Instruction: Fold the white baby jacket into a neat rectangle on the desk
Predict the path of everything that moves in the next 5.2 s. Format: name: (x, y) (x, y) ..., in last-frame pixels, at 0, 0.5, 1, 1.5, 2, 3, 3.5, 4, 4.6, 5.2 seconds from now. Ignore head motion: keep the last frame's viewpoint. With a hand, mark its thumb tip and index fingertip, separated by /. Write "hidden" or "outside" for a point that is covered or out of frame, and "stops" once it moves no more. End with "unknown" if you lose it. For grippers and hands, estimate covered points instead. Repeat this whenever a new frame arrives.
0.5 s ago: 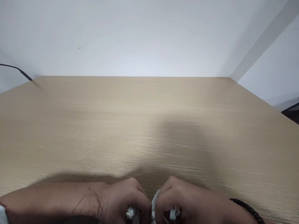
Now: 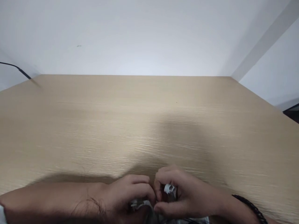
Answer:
white patterned baby jacket: (156, 213) (155, 212) (157, 212) (157, 202) (171, 208) (173, 197) (160, 166) (171, 179) (157, 153) (159, 148)
left hand: (145, 210)/(155, 209) (141, 223)/(142, 216) outside/(149, 214) (152, 223)/outside outside/(156, 200) (133, 164)/(136, 170) (112, 141)/(111, 137) (108, 115)/(111, 113) (118, 124)/(118, 122) (106, 125)/(104, 124)
right hand: (158, 219)/(162, 206) (159, 219)/(157, 213) outside/(160, 216) outside (185, 187)/(175, 177) (202, 136)/(205, 138) (217, 156)/(198, 151) (241, 116)/(232, 119) (181, 138)/(178, 127) (186, 133)/(182, 124)

